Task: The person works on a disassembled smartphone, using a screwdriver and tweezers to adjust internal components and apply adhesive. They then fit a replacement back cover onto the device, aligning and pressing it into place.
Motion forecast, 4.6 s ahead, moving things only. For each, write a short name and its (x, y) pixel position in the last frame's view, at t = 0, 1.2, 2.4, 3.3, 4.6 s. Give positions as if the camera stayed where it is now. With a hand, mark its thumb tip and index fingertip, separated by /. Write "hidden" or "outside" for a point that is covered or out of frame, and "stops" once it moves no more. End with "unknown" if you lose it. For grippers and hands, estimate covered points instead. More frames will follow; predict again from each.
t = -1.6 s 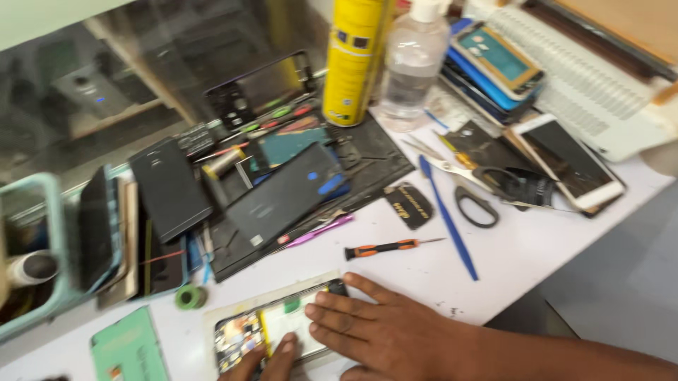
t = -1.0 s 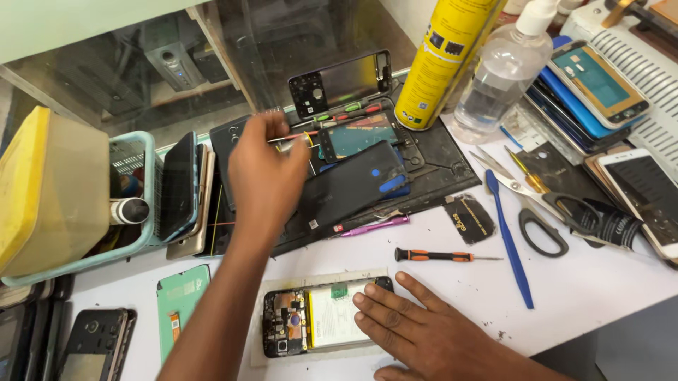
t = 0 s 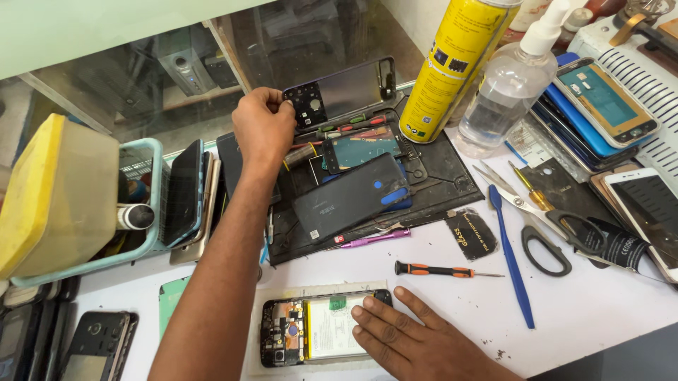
purple-edged black phone housing frame: (339, 93) (389, 317) (389, 331) (373, 293) (351, 275)
left hand: (286, 103)/(286, 103) (286, 346)/(284, 328) (306, 366)/(290, 357) (267, 329)/(253, 299) (257, 294)/(256, 269)
right hand: (384, 366)/(360, 330) (486, 302)/(436, 277) (452, 356)/(437, 275) (457, 297)/(431, 257) (426, 231)/(404, 259)

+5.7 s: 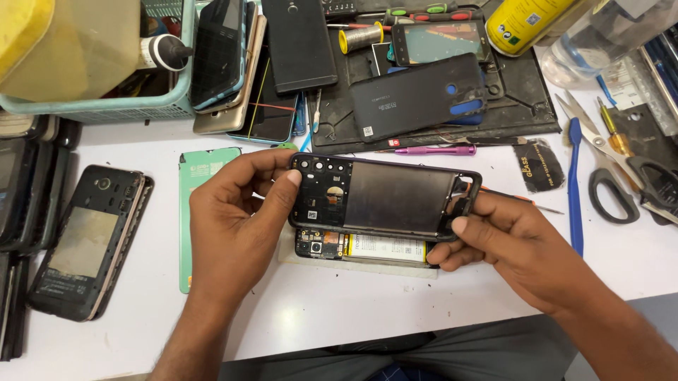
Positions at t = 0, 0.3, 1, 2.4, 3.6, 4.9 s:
purple-edged black phone housing frame: (383, 198) (394, 187) (383, 188) (392, 194) (400, 202) (398, 230)
left hand: (296, 177)/(295, 155) (300, 189)/(286, 156) (369, 216)/(374, 215) (375, 224)/(380, 219) (383, 242)/(384, 233) (380, 249)/(383, 231)
right hand: (461, 222)/(435, 218) (469, 222)/(443, 213) (457, 241)/(435, 227) (462, 242)/(446, 224) (536, 222)/(471, 204) (474, 274)/(473, 246)

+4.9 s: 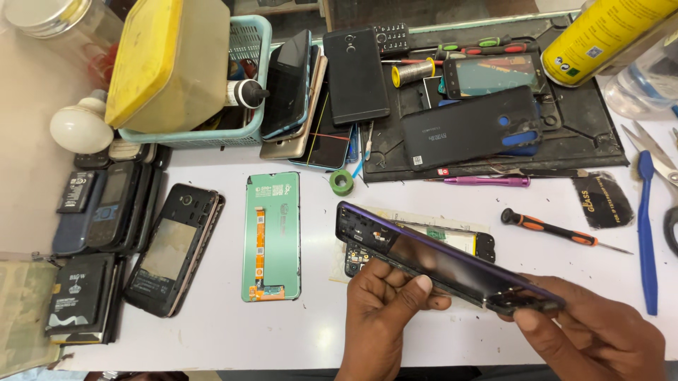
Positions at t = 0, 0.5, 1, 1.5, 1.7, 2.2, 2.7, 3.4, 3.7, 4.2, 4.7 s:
purple-edged black phone housing frame: (445, 259) (448, 255) (458, 240) (459, 231) (458, 230) (369, 254) (313, 261) (285, 268) (288, 270) (295, 269) (287, 272)
opened smartphone with CROWN-printed screen: (429, 237) (429, 237) (429, 237) (429, 237) (429, 237) (429, 237) (422, 256) (418, 255) (419, 257) (416, 246) (418, 248)
left hand: (426, 278)/(429, 260) (426, 280)/(430, 265) (433, 282)/(435, 265) (441, 279)/(438, 253) (442, 277)/(438, 249) (372, 276)/(371, 262) (322, 280)/(319, 266) (301, 288)/(293, 272) (301, 289)/(295, 274) (304, 288)/(297, 272) (298, 292)/(293, 279)
right hand: (528, 313)/(527, 282) (533, 310)/(531, 280) (551, 291)/(530, 267) (565, 262)/(530, 250) (558, 267)/(529, 248) (494, 284)/(483, 231) (451, 299)/(450, 221) (446, 308)/(437, 234) (449, 300)/(445, 237) (456, 282)/(448, 243) (467, 267)/(445, 239)

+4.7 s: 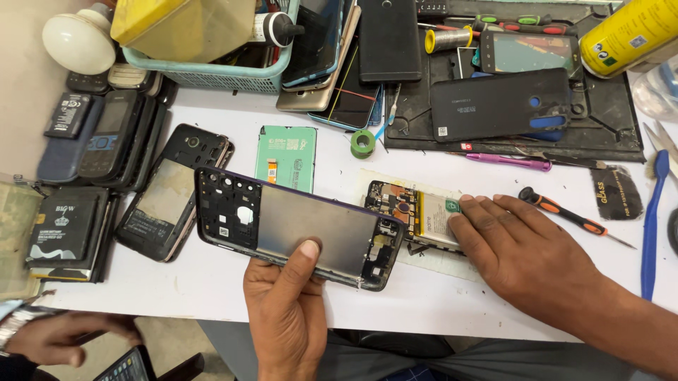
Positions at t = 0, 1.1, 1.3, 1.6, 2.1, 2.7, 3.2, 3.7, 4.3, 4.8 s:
purple-edged black phone housing frame: (298, 228) (385, 197) (380, 211) (395, 218) (426, 228) (453, 171) (459, 182) (474, 188) (464, 185) (460, 196)
opened smartphone with CROWN-printed screen: (432, 219) (524, 167) (448, 196) (425, 197) (453, 189) (452, 203) (456, 201) (464, 195) (454, 200) (453, 208)
left hand: (307, 248)/(303, 235) (390, 222)/(390, 214) (414, 218)/(414, 213) (427, 225)/(427, 216) (436, 245)/(440, 216) (449, 245)/(451, 219) (449, 244)/(453, 219) (458, 239)/(461, 213) (451, 235)/(458, 223) (448, 244)/(458, 231)
right hand: (476, 244)/(459, 214) (577, 208)/(574, 187) (504, 225)/(506, 209) (472, 218)/(491, 212) (504, 219)/(508, 211) (494, 230)/(500, 202) (501, 229)/(524, 170) (504, 217)/(531, 164) (491, 227)/(514, 175) (493, 230)/(511, 173)

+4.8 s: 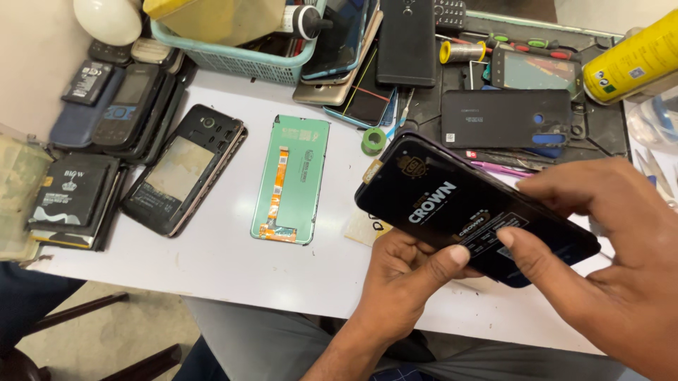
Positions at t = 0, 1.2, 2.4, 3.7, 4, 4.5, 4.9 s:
purple-edged black phone housing frame: (477, 203) (472, 222) (447, 230) (472, 240) (473, 244) (471, 249) (453, 245)
opened smartphone with CROWN-printed screen: (477, 212) (469, 229) (446, 244) (470, 254) (470, 257) (468, 260) (452, 256)
left hand: (460, 249)/(469, 238) (432, 253)/(428, 214) (413, 234)/(414, 212) (448, 242)/(453, 230) (445, 242)/(453, 230) (436, 243)/(448, 232) (431, 245)/(443, 231)
right hand: (508, 239)/(530, 185) (509, 249)/(506, 221) (476, 256)/(475, 237) (490, 264)/(487, 233) (496, 268)/(491, 241) (506, 276)/(503, 249) (496, 280)/(496, 247)

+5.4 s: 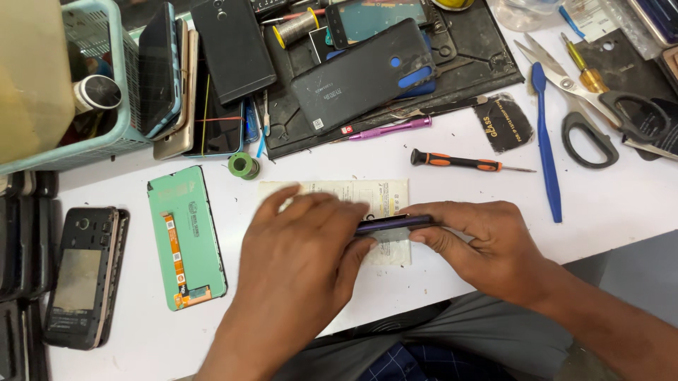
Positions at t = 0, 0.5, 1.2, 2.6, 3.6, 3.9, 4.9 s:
purple-edged black phone housing frame: (366, 225) (361, 225) (345, 260) (344, 222) (327, 212) (329, 227) (345, 247)
opened smartphone with CROWN-printed screen: (376, 235) (371, 234) (345, 262) (346, 233) (326, 227) (326, 231) (344, 240)
left hand: (364, 241)/(360, 220) (357, 240)/(352, 226) (356, 275)/(364, 258) (323, 243)/(314, 220) (306, 236)/(303, 215) (300, 222)/(309, 212) (334, 235)/(332, 206)
right hand: (421, 238)/(409, 213) (409, 243)/(401, 208) (433, 254)/(411, 224) (384, 242)/(373, 225) (393, 215)/(403, 193) (402, 205)/(391, 176) (380, 247)/(370, 222)

